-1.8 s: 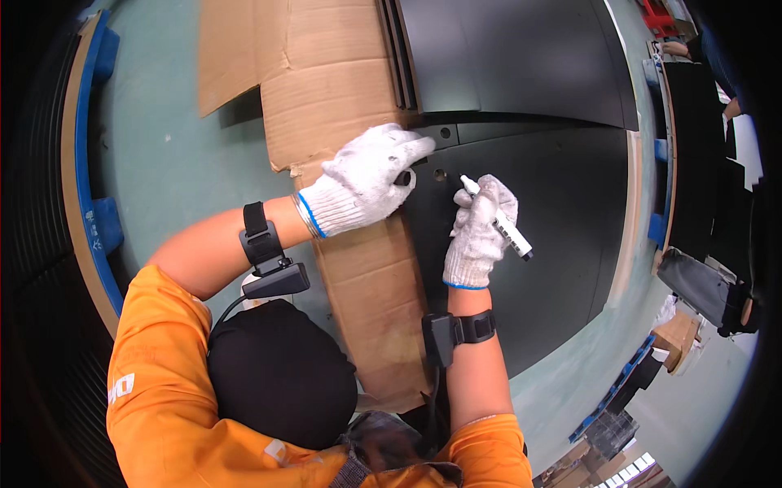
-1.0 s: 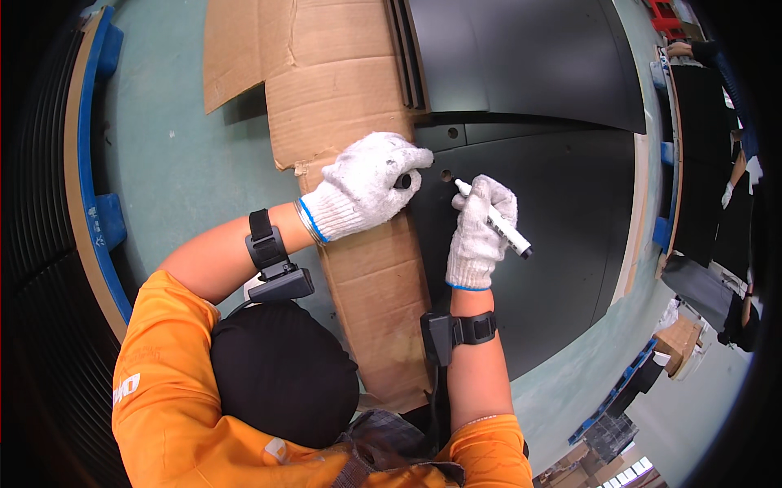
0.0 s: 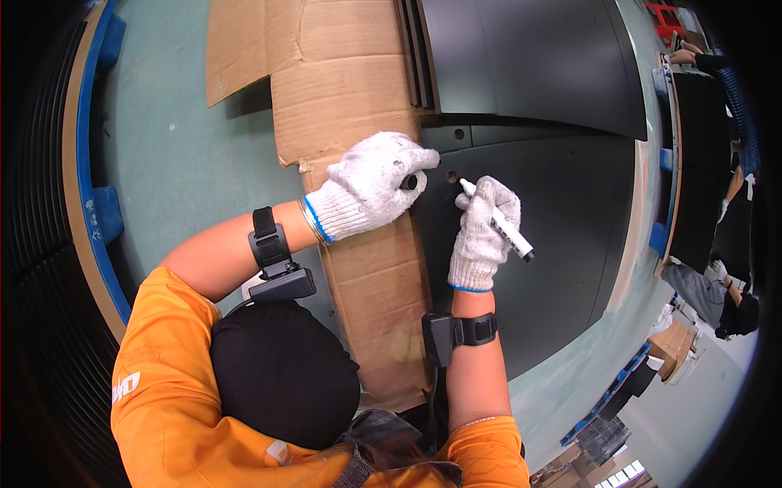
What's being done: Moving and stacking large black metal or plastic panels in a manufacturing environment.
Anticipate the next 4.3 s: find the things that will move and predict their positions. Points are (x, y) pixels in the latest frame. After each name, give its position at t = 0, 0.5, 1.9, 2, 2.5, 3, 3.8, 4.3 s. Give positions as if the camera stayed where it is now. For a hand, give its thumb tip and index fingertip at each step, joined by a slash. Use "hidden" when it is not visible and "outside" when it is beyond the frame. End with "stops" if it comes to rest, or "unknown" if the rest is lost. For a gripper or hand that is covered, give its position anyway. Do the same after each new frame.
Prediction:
white marker pen: (497, 220) (497, 220) (491, 213) (492, 215) (491, 214) (507, 221) (480, 249) (435, 262)
black marker cap: (409, 183) (408, 182) (410, 183) (410, 183) (409, 184) (403, 180) (424, 216) hidden
left hand: (415, 177)/(431, 162) (414, 177)/(431, 160) (415, 177)/(431, 162) (415, 177)/(430, 162) (414, 177)/(429, 162) (413, 174)/(428, 158) (427, 215)/(446, 198) (440, 238)/(458, 208)
right hand: (480, 183)/(477, 186) (480, 182)/(478, 186) (470, 177)/(468, 181) (470, 178)/(468, 182) (470, 178)/(469, 180) (495, 183)/(482, 191) (452, 205)/(439, 208) (448, 275)/(438, 262)

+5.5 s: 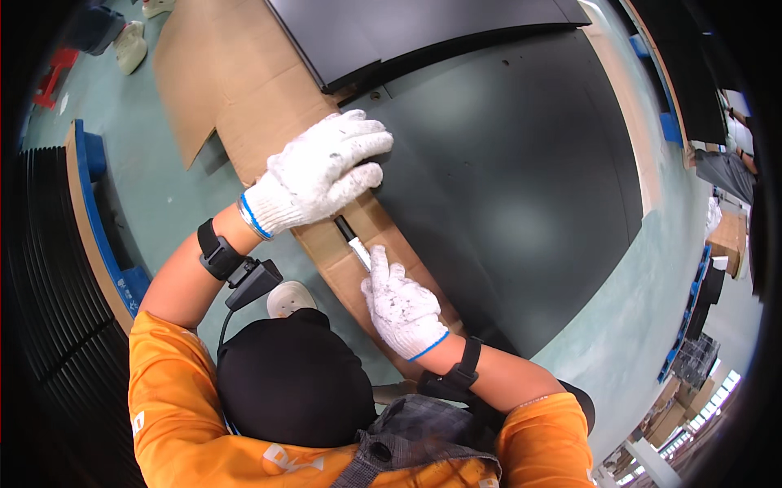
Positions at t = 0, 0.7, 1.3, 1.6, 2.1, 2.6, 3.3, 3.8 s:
large black panel: (507, 189) (507, 189) (507, 189) (507, 189) (507, 189) (503, 169) (502, 172) (500, 182)
left hand: (371, 171)/(384, 137) (398, 181)/(425, 143) (398, 187)/(420, 150) (391, 183)/(408, 148) (429, 256)/(430, 193) (522, 216)/(431, 127) (428, 227)/(383, 249) (414, 235)/(392, 251)
right hand: (367, 287)/(382, 259) (386, 225)/(419, 178) (561, 203)/(578, 192) (448, 181)/(452, 135) (604, 166)/(614, 153) (621, 184)/(632, 179) (627, 190)/(630, 188) (628, 221)/(622, 229)

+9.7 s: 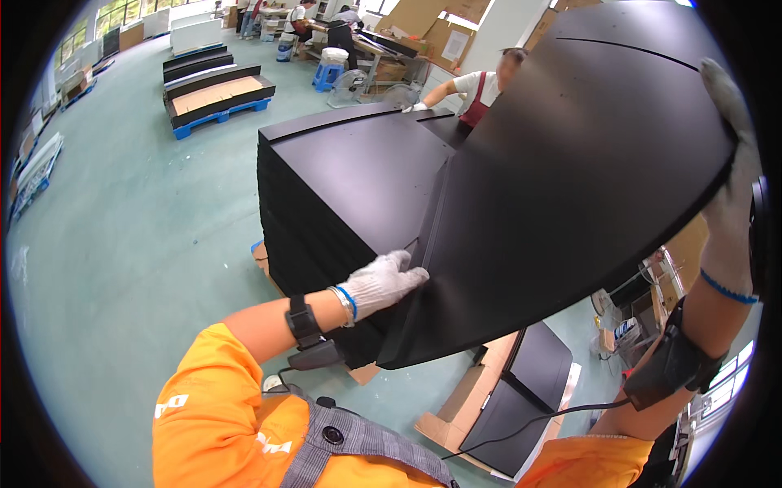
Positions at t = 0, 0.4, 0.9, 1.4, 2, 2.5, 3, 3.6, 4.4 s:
large black panel: (562, 183) (574, 156) (618, 123) (628, 125) (551, 132) (506, 75) (373, 70) (386, 179) (384, 154)
left hand: (426, 269)/(404, 258) (445, 19)/(437, 40) unknown
right hand: (712, 104)/(697, 65) (682, 85)/(678, 35) (690, 80)/(666, 7) (505, 262)/(491, 254) (419, 296)/(394, 306) (420, 286)/(391, 288) (504, 330)/(480, 318) (517, 326)/(503, 334) (508, 267)/(498, 275)

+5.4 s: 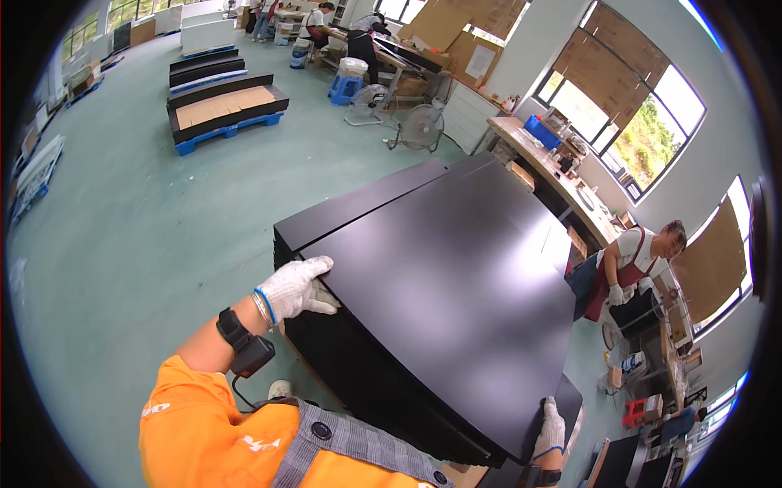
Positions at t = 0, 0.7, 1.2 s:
left hand: (329, 256)/(339, 267) (328, 236)/(311, 206) (326, 234)/(313, 207)

